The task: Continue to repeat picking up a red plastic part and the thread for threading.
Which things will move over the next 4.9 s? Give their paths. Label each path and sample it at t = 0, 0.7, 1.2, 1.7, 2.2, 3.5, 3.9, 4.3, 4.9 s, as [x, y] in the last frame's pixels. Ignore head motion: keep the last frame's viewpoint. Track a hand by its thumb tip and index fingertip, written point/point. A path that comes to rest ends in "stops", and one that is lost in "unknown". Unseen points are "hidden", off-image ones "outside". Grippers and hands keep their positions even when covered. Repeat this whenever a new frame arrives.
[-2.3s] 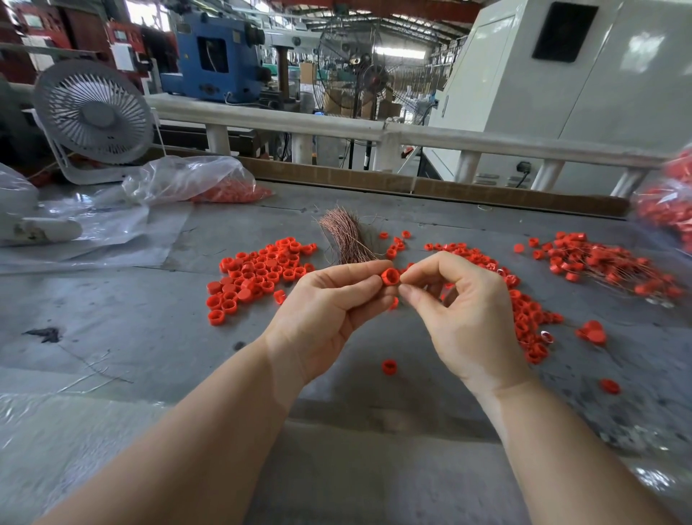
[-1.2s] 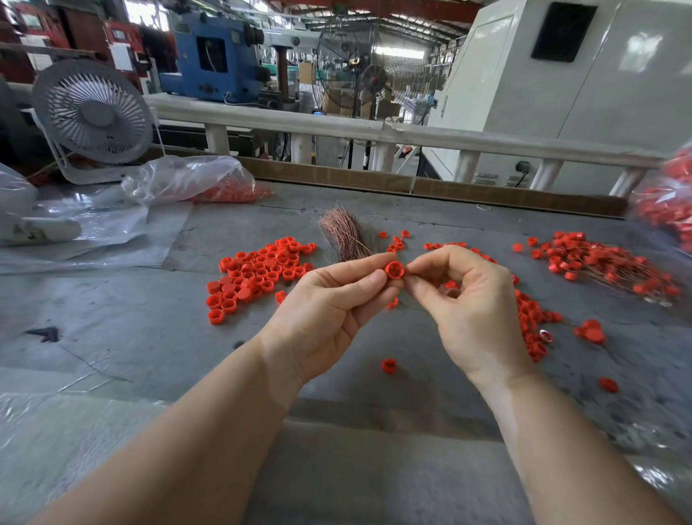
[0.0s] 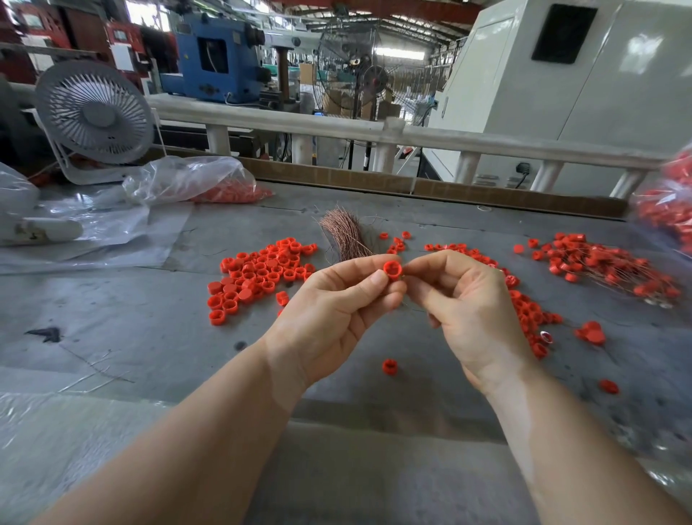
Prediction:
red plastic cap: [393, 270] [379, 262] [389, 270] [366, 266] [365, 268] [387, 275] stops
red plastic insert: [389, 367] [389, 367] [389, 367] [389, 367] hidden [414, 272] [413, 264] [408, 266] [399, 269]
left hand: [388, 279]/[406, 266] [380, 269]/[396, 255] [389, 276]/[409, 264] [363, 269]/[373, 259] [362, 269]/[372, 260] [384, 276]/[395, 268] [386, 278]/[397, 268] [383, 278]/[393, 264] [390, 277]/[396, 261]
right hand: [394, 277]/[400, 275] [399, 276]/[398, 276] [396, 289]/[386, 284] [443, 289]/[428, 283] [371, 362]/[370, 349] [416, 271]/[417, 261] [418, 271]/[411, 256] [406, 272]/[409, 264] [395, 274]/[400, 267]

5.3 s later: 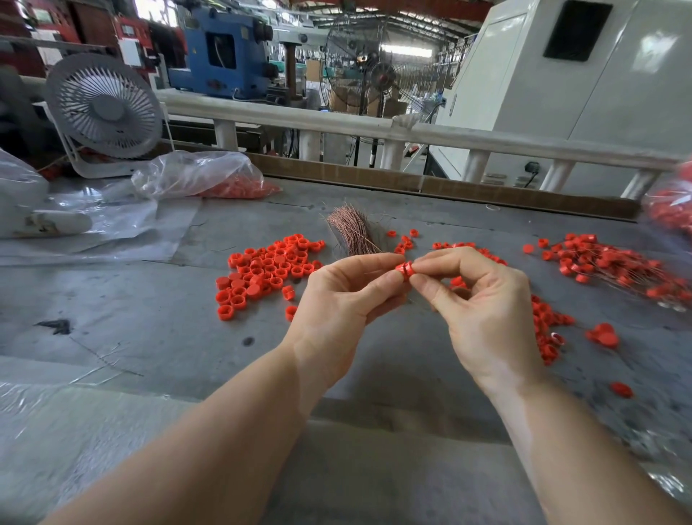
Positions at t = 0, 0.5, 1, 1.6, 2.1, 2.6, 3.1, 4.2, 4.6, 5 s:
right hand: [406, 277]/[410, 269] [405, 279]/[409, 272] [404, 280]/[408, 275] [406, 282]/[408, 277] stops

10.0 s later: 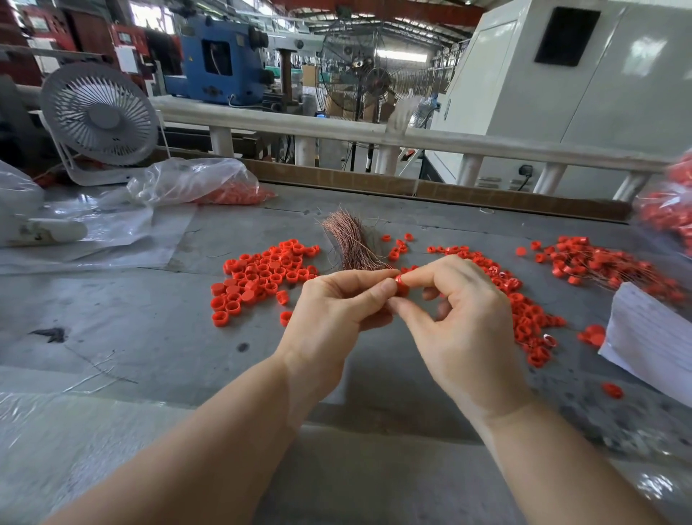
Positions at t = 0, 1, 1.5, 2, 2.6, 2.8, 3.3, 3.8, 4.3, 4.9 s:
red plastic cap: [400, 286] [408, 284] [398, 294] [393, 274] [394, 273] [398, 274] stops
thin copper wire thread: hidden hidden hidden [401, 258] [396, 246] [393, 239] [392, 229] [401, 228] [394, 238] hidden
left hand: [394, 285]/[405, 278] [392, 281]/[414, 284] [396, 296]/[397, 295] [396, 289]/[406, 265] [402, 283]/[410, 269] [405, 284]/[414, 268] [403, 284]/[412, 268] [404, 295]/[418, 280] [410, 284]/[410, 268] [405, 294]/[407, 271]
right hand: [389, 295]/[400, 288] [404, 285]/[410, 288] [389, 300]/[410, 265] [414, 277]/[421, 256] [413, 276]/[407, 268] [409, 276]/[403, 269] [404, 272]/[405, 271] [402, 280]/[404, 283] [392, 281]/[394, 268] [404, 276]/[394, 270]

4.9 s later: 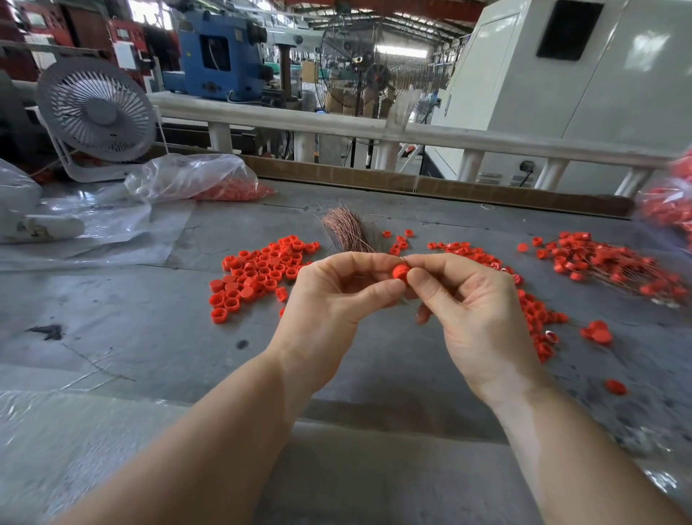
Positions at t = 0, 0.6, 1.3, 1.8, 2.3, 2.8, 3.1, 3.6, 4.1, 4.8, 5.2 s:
red plastic cap: [401, 273] [398, 272] [409, 278] [410, 288] [412, 281] [407, 281] [403, 287] [407, 278] [405, 275] [391, 274] [394, 283]
thin copper wire thread: hidden hidden [367, 240] [349, 224] [355, 232] [353, 224] [375, 237] [403, 229] [415, 235] [397, 233] [383, 220]
left hand: [406, 289]/[408, 266] [405, 284]/[403, 266] [414, 292]/[417, 275] [408, 298]/[413, 287] [399, 297]/[414, 276] [420, 296]/[415, 278] [408, 291]/[403, 277] [406, 285]/[417, 269] [403, 283]/[420, 267] [402, 284]/[398, 275] [405, 285]/[420, 274]
right hand: [405, 271]/[395, 265] [395, 276]/[392, 262] [412, 275]/[396, 286] [410, 285]/[399, 296] [408, 271]/[400, 292] [407, 273]/[399, 291] [415, 273]/[391, 286] [416, 276]/[404, 284] [419, 275]/[409, 282] [414, 265]/[411, 282] [407, 271]/[380, 268]

